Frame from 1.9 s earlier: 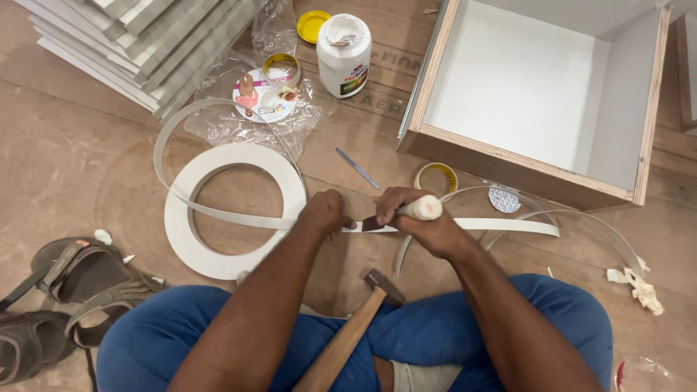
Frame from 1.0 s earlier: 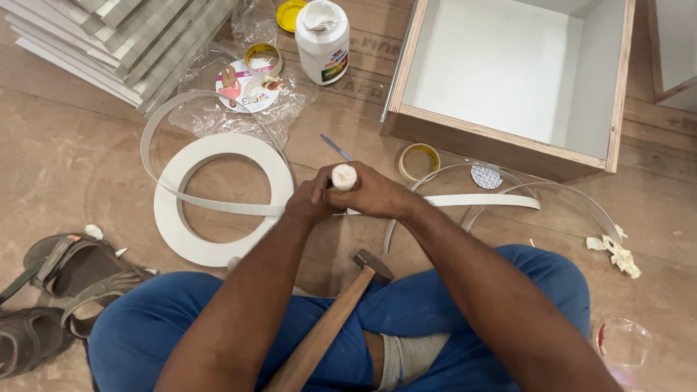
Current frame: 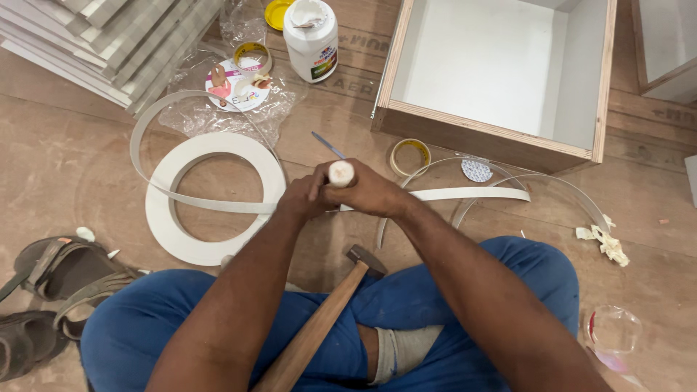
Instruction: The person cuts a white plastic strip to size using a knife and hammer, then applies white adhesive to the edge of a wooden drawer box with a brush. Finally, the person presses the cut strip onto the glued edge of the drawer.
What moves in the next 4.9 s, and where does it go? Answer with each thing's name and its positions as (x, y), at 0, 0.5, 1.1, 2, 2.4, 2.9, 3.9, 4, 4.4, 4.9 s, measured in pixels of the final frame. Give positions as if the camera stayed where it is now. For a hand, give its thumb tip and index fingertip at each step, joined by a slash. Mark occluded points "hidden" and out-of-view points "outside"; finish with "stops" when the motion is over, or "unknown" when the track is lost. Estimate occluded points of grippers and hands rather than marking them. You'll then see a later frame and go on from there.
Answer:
chisel with pale handle: (341, 180) (341, 182) (344, 185) (598, 132) (655, 326) (602, 369) stops
wooden-handled hammer: (321, 320) (331, 317) (288, 231) (256, 195) (301, 236) (294, 219) (294, 219) (294, 219) (299, 217) (266, 155)
roll of white edge banding: (216, 198) (216, 198) (216, 198) (216, 198) (216, 198) (216, 195) (160, 200) stops
bunch of cut white plastic strips: (468, 194) (468, 194) (468, 194) (468, 194) (468, 194) (468, 194) (469, 194) (489, 183) (520, 143) (618, 134)
masking tape roll with yellow core: (409, 158) (409, 158) (409, 158) (409, 158) (409, 158) (409, 158) (409, 158) (403, 154) (350, 188) (266, 103)
left hand: (336, 204)/(329, 182) (339, 325)/(339, 290) (280, 307)/(255, 220) (291, 220)/(307, 191) (308, 237)/(327, 214) (247, 170)/(284, 144) (396, 204)/(408, 160) (393, 210)/(401, 165) (345, 223)/(353, 200) (284, 164)/(280, 140)
right hand: (324, 198)/(315, 198) (326, 199)/(318, 201) (321, 195)/(316, 192) (639, 109)/(563, 116) (635, 305)/(650, 323) (588, 278)/(628, 282) (515, 196)/(509, 182) (534, 192)/(532, 175) (561, 173)/(564, 163) (682, 163)/(680, 155)

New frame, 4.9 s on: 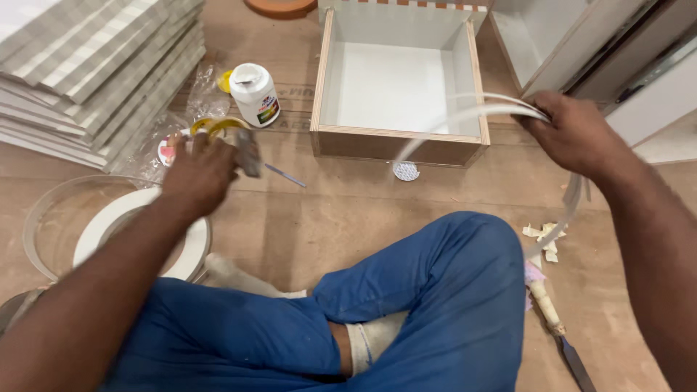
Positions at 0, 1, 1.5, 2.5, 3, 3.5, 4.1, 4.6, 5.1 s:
bunch of cut white plastic strips: (485, 109) (455, 62) (426, 67) (432, 78) stops
left hand: (236, 175)/(230, 157) (199, 213)/(185, 208) outside/(304, 14) (317, 106)/(331, 140) (350, 103)/(344, 123) (351, 58)/(347, 35) (352, 119)/(327, 132) (480, 115)/(464, 140) (487, 49)/(486, 87)
right hand: (519, 115)/(522, 112) (450, 62)/(445, 72) (412, 33)/(429, 16) (359, 88)/(353, 81) (364, 70)/(371, 65) (357, 100)/(368, 100) (369, 95)/(372, 93) (509, 83)/(485, 91) (517, 90)/(491, 106)

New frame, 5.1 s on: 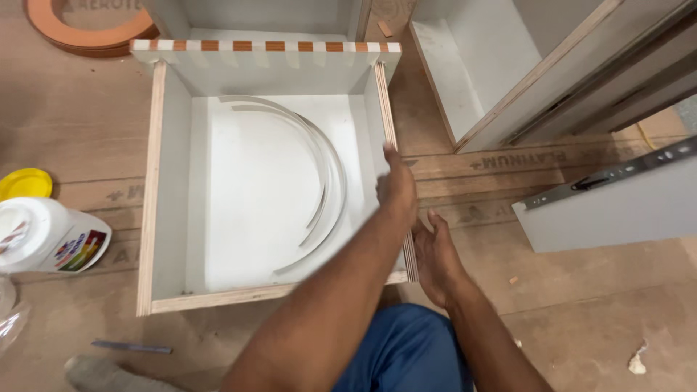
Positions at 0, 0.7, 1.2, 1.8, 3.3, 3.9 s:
left hand: (387, 143)/(396, 175) (431, 151)/(417, 131) (351, 266)/(338, 243) (328, 283)/(314, 246) (215, 380)/(175, 315) outside
right hand: (432, 213)/(404, 214) (476, 152)/(454, 116) (364, 53)/(375, 69) (429, 234)/(434, 245) (239, 327)/(217, 298) (204, 302)/(214, 269)

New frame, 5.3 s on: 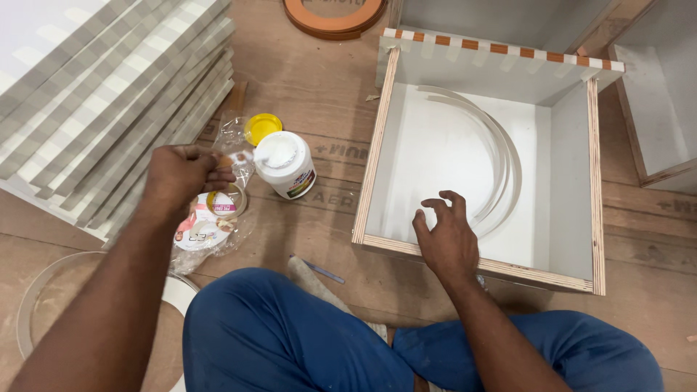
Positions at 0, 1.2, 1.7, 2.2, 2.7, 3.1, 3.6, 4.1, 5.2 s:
flat glue spreader stick: (237, 160) (244, 172) (240, 171) (275, 123) (382, 54) (380, 55) (381, 85) (379, 79) (365, 127)
left hand: (215, 159)/(222, 162) (230, 186)/(233, 173) (221, 182)/(225, 172) (270, 150)/(268, 143) (364, 57)/(363, 58) (361, 61)/(360, 60) (364, 98)/(362, 91) (363, 96)/(365, 83) (338, 134)/(350, 127)
right hand: (418, 214)/(426, 206) (419, 214)/(425, 210) (420, 213)/(426, 210) (417, 211)/(425, 208) (415, 212)/(424, 214) (416, 213)/(424, 214) (394, 255)/(407, 233) (412, 272)/(415, 255) (410, 274)/(418, 258)

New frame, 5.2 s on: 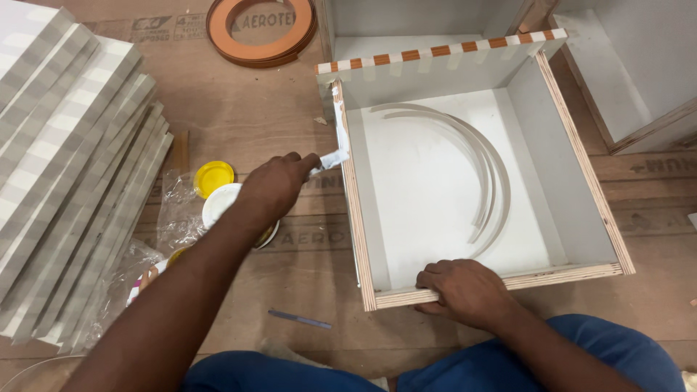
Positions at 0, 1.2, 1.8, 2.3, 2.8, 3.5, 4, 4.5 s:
flat glue spreader stick: (329, 161) (329, 100) (324, 87) (324, 88) (328, 90) (335, 91) (343, 96) (317, 97)
left hand: (302, 176)/(313, 165) (304, 108)/(310, 100) (303, 99)/(308, 89) (302, 100)/(307, 89) (305, 102)/(310, 92) (311, 100)/(316, 89) (320, 110)/(325, 102) (294, 109)/(302, 99)

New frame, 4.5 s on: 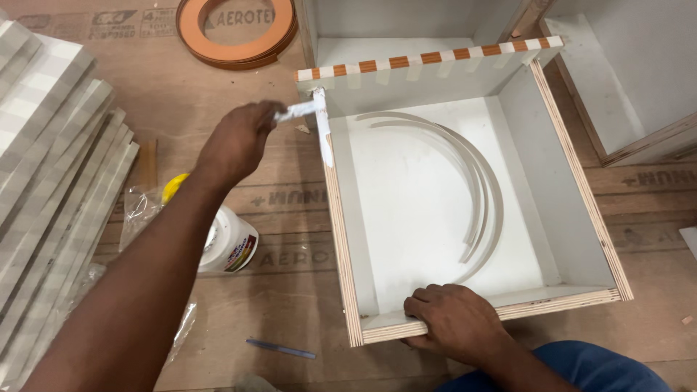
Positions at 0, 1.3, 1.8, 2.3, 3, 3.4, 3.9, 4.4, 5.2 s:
flat glue spreader stick: (297, 110) (307, 106) (321, 128) (304, 121) (313, 176) (309, 134) (319, 176) (319, 210) (332, 216)
left hand: (271, 123)/(281, 112) (285, 123)/(292, 110) (303, 152)/(307, 136) (281, 139)/(289, 128) (296, 197)/(297, 182) (282, 152)/(287, 140) (290, 188)/(300, 179) (297, 232)/(300, 215) (305, 237)/(313, 223)

